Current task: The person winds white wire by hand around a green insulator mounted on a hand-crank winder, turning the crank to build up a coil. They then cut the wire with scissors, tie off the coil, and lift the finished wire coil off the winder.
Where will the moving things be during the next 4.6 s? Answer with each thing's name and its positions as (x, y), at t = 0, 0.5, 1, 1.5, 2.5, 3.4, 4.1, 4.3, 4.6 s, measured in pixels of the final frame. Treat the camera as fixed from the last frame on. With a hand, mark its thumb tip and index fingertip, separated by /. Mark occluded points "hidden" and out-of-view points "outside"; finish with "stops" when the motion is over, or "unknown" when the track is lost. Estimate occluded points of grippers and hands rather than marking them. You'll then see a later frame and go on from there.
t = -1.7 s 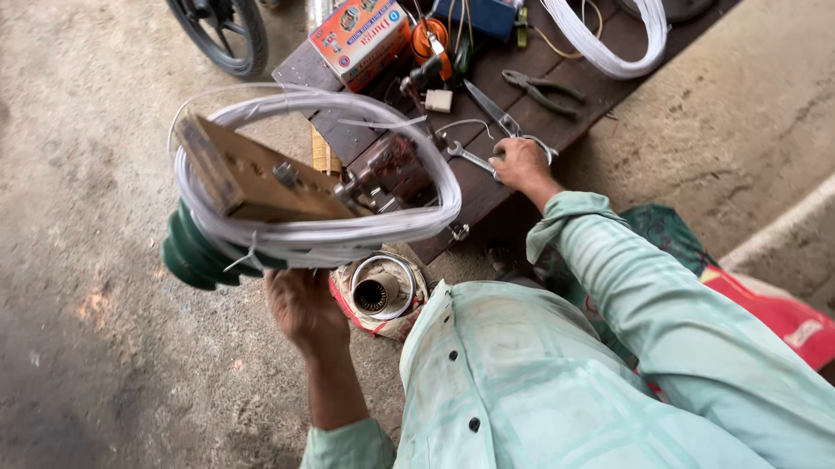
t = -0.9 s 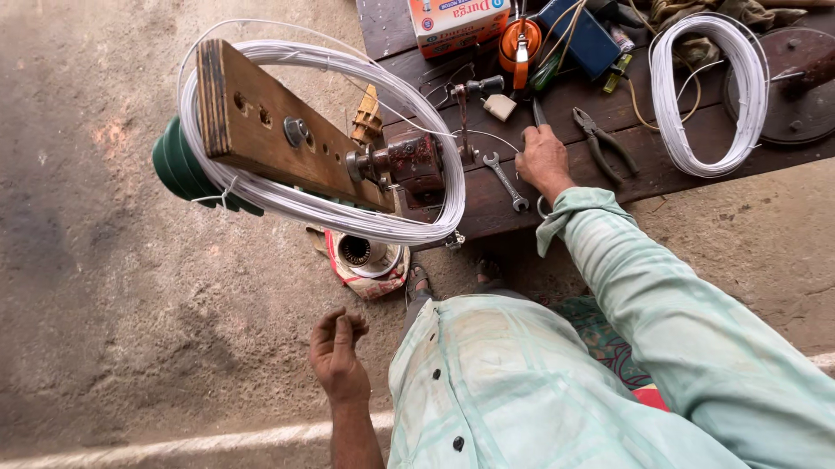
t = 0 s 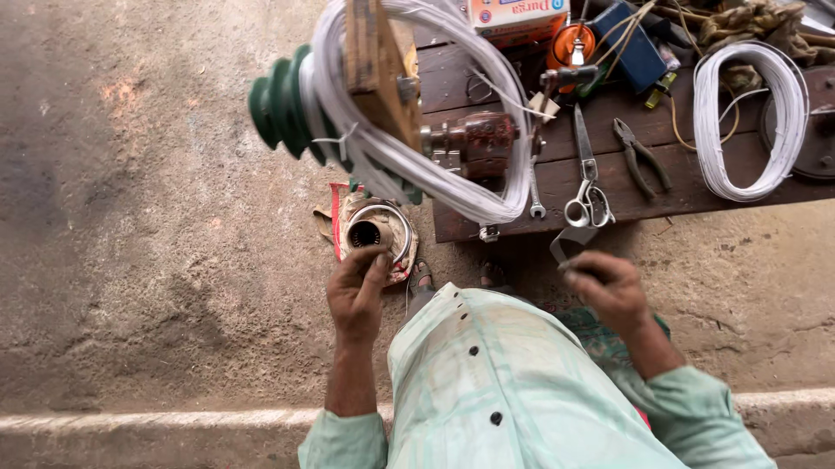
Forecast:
short white tie wire: (480, 175) (396, 235) (313, 232) (312, 220) (322, 230) (244, 221) (155, 226) (211, 217) (277, 219)
left hand: (379, 262)/(382, 251) (376, 197)/(363, 149) (405, 184)/(415, 167) (410, 195)/(416, 175) (420, 194)/(421, 183) (418, 196)/(422, 173) (417, 194)/(421, 178) (418, 193)/(420, 179) (415, 194)/(413, 178)
right hand: (568, 270)/(564, 263) (476, 229)/(479, 217) (476, 223)/(480, 211) (456, 217)/(460, 200) (413, 229)/(417, 219) (436, 199)/(441, 192) (416, 207)/(429, 189) (428, 206)/(437, 198) (447, 195)/(436, 200)

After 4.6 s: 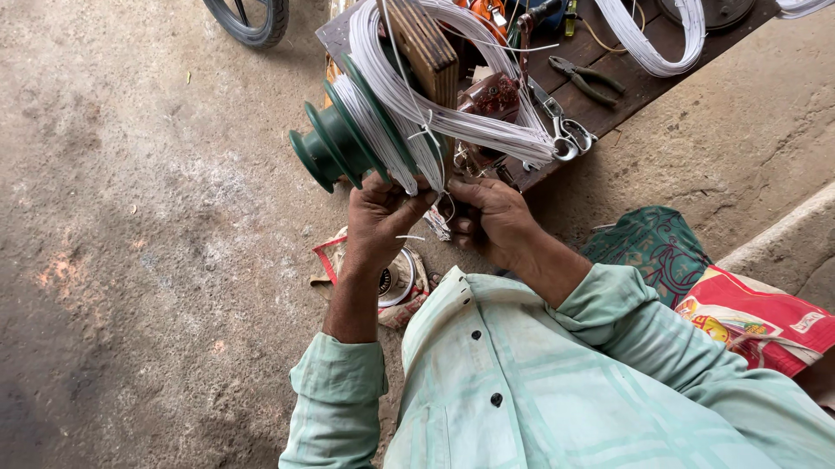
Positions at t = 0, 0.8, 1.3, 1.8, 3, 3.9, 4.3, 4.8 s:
steel scissors: (552, 111) (552, 111) (543, 111) (603, 193) (479, 202) (623, 137) (601, 109) (579, 112)
short white tie wire: (444, 206) (415, 230) (417, 250) (429, 253) (452, 286) hidden hidden hidden
left hand: (430, 197)/(423, 183) (410, 213)/(395, 189) (410, 240)/(440, 243) (432, 249)/(437, 240) (430, 248)/(424, 219) (551, 168)/(543, 169) (497, 133)/(452, 139) (451, 247)/(440, 238)
right hand: (457, 184)/(448, 195) (460, 232)/(453, 205) (546, 152)/(555, 137) (626, 214)/(624, 215) (527, 211)/(490, 198) (610, 180)/(632, 176) (580, 140)/(588, 129) (503, 164)/(506, 142)

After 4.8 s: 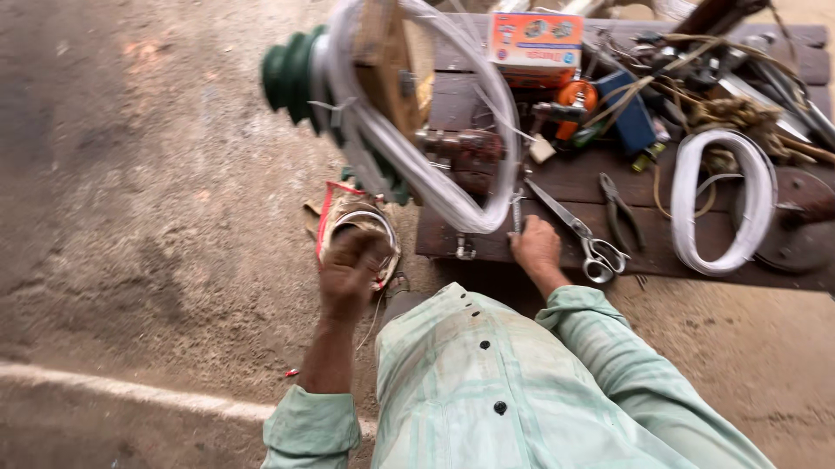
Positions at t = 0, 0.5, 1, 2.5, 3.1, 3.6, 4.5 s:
green stepped insulator with wire windings: (303, 78) (318, 81) (318, 88) (308, 85) stops
small steel wrench: (517, 212) (514, 198) (506, 160) (467, 119) (498, 93) (467, 50) outside
left hand: (391, 250)/(391, 237) (399, 165)/(388, 125) (414, 163)/(408, 116) (401, 150)/(396, 120) (402, 149)/(396, 118) (396, 151)/(391, 116) (399, 156)/(394, 121)
right hand: (508, 231)/(525, 215) (519, 237)/(534, 232) (532, 191)/(548, 176) (485, 156)/(497, 131) (514, 117)/(538, 102) (502, 35)/(518, 40) outside

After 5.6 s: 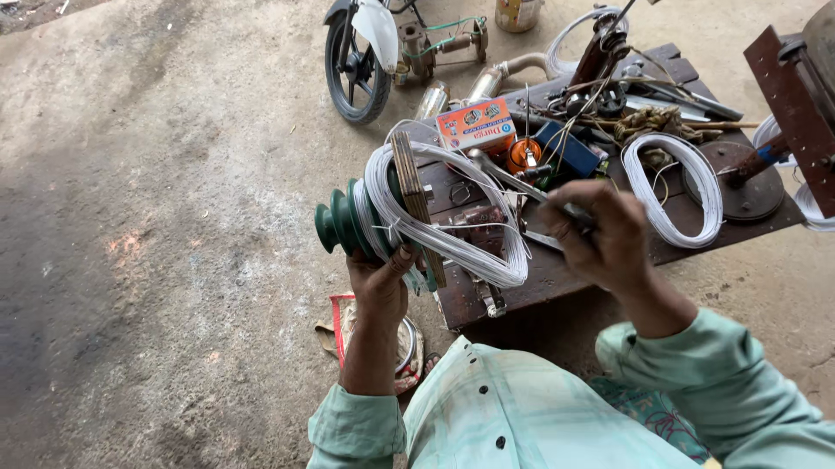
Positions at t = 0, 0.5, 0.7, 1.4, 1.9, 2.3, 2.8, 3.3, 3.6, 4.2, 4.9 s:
green stepped insulator with wire windings: (359, 221) (356, 218) (354, 220) (345, 223) (324, 230) (326, 226) (343, 228) (350, 240) (346, 243) (346, 241) (338, 233)
small steel wrench: (522, 186) (451, 169) (445, 161) (499, 213) (577, 253) (561, 233) (543, 219) stops
left hand: (409, 247)/(395, 223) (406, 247)/(392, 223) (403, 247)/(393, 225) (397, 254)/(386, 228) (376, 262)/(364, 233) (378, 258)/(356, 224) (366, 255)/(365, 218) (380, 279)/(373, 236) (379, 285)/(364, 238) (375, 277)/(366, 234) (369, 271)/(360, 228)
right hand: (547, 207)/(559, 199) (466, 153)/(468, 147) (458, 141)/(463, 130) (525, 250)/(541, 249) (586, 257)/(591, 253) (560, 239)/(565, 228) (451, 196)/(455, 207) (444, 220)/(439, 194) (435, 222)/(426, 184) (442, 224)/(437, 202) (430, 226)/(424, 204)

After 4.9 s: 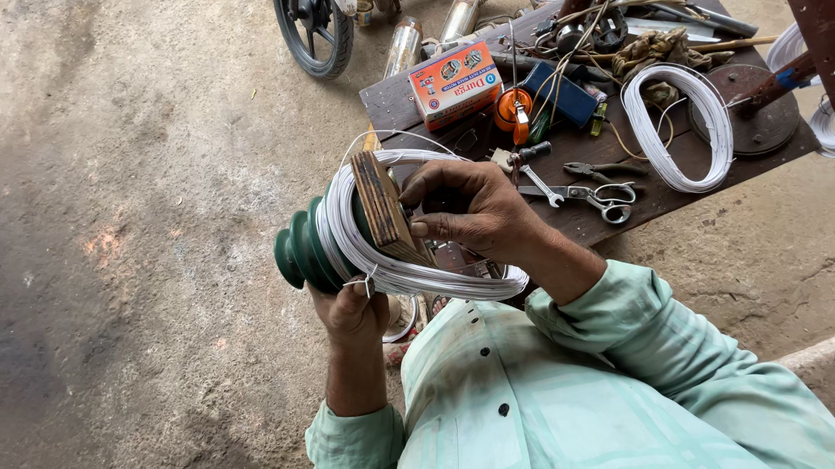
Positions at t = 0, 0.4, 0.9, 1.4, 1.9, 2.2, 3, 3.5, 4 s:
large white wire coil: (425, 224) (425, 224) (425, 224) (425, 224) (425, 224) (426, 222) (429, 169) (414, 176) (395, 142)
green stepped insulator with wire windings: (317, 244) (313, 250) (305, 249) (309, 245) (323, 237) (332, 231) (355, 213) (361, 215) (367, 208)
small metal nut: (411, 215) (408, 216) (500, 224) (537, 227) (533, 228) stops
left hand: (358, 283)/(341, 232) (347, 288)/(345, 248) (337, 294)/(337, 261) (339, 281)/(334, 242) (343, 274)/(343, 233) (345, 263)/(346, 227) (358, 257)/(361, 231) (362, 263)/(359, 240) (368, 251)/(365, 229)
right hand: (419, 230)/(409, 203) (412, 228)/(407, 198) (497, 197)/(501, 189) (528, 230)/(538, 223) (531, 276)/(537, 236) (440, 300)/(443, 268) (473, 241)/(486, 232) (462, 235)/(467, 227) (443, 197)/(454, 198)

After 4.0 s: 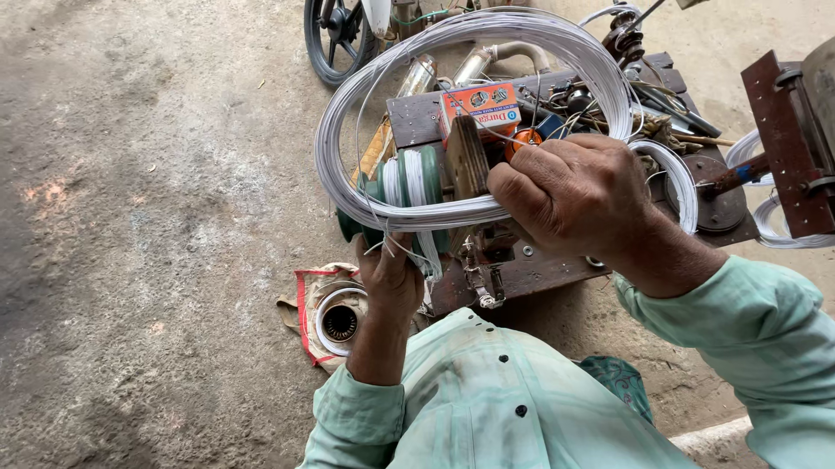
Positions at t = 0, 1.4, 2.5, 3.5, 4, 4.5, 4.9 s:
large white wire coil: (472, 120) (474, 134) (626, 98) (532, 144) (482, 176) (461, 167) (430, 172)
green stepped insulator with wire windings: (395, 193) (351, 231) (391, 191) (408, 196) (401, 196) (381, 189) (355, 202)
left hand: (387, 233)/(388, 213) (328, 224)/(351, 214) (406, 206)/(423, 194) (438, 257)/(435, 235) (383, 296)/(382, 221) (393, 246)/(390, 210) (364, 260)/(362, 209)
right hand: (498, 180)/(514, 179) (489, 192)/(477, 136) (643, 195)/(693, 117) (574, 243)/(596, 161) (502, 233)/(494, 194) (459, 249)/(464, 210) (591, 227)/(601, 204)

